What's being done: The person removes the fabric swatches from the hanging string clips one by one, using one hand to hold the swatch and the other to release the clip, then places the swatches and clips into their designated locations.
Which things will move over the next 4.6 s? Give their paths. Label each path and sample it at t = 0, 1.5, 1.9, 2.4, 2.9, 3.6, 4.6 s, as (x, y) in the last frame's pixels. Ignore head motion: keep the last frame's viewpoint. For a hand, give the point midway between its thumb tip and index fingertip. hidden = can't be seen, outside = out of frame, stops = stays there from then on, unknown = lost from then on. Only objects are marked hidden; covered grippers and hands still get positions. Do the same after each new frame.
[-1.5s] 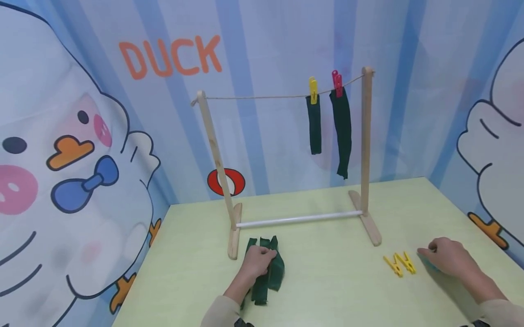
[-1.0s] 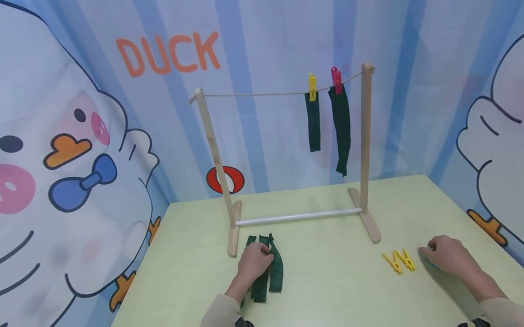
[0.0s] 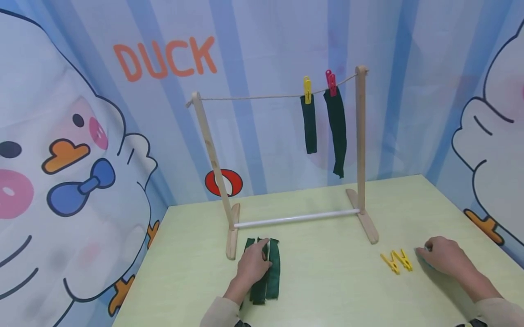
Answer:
left hand: (269, 245) (266, 221) (271, 207) (277, 192) (286, 173) (289, 158) (302, 139)
right hand: (409, 244) (395, 214) (380, 197) (368, 172) (347, 153) (329, 107) (303, 87)

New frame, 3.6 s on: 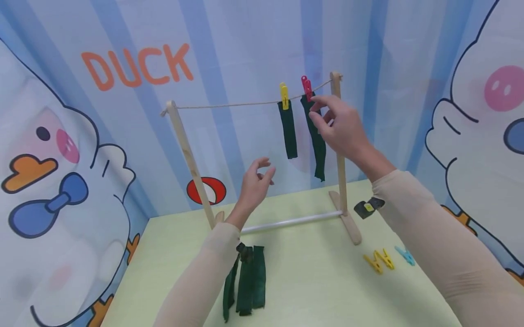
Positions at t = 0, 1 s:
left hand: (271, 163) (282, 143)
right hand: (306, 112) (280, 93)

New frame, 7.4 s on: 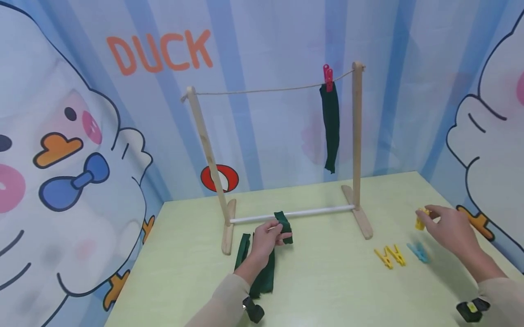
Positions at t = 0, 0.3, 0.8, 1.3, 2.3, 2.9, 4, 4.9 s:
short green fabric swatch: (284, 226) (285, 235) (285, 247) (282, 255) (282, 260) stops
yellow clothespin: (422, 219) (429, 237) (431, 249) (431, 251) stops
left hand: (280, 218) (280, 224) (281, 237) (276, 249) (273, 255) (275, 256) (275, 253) (274, 246)
right hand: (407, 207) (413, 228) (417, 234) (416, 236) (415, 240) (415, 240) (418, 238) (413, 230)

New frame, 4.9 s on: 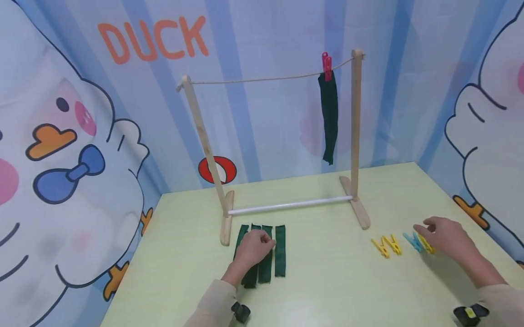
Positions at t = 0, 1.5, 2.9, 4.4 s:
left hand: (272, 237) (283, 189) (307, 139) unknown
right hand: (409, 221) (376, 175) (341, 99) unknown

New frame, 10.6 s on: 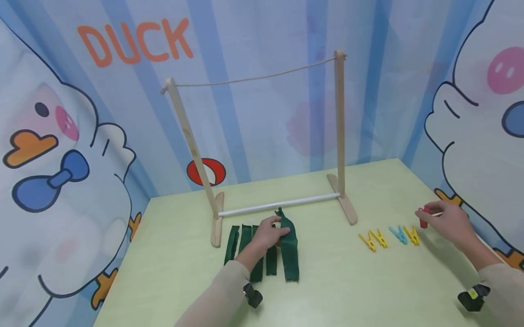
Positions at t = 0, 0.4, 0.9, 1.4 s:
red clothespin: (424, 217) (426, 227) (425, 233) hidden
left hand: (284, 219) (281, 225) (275, 230) unknown
right hand: (408, 207) (411, 215) (410, 224) unknown

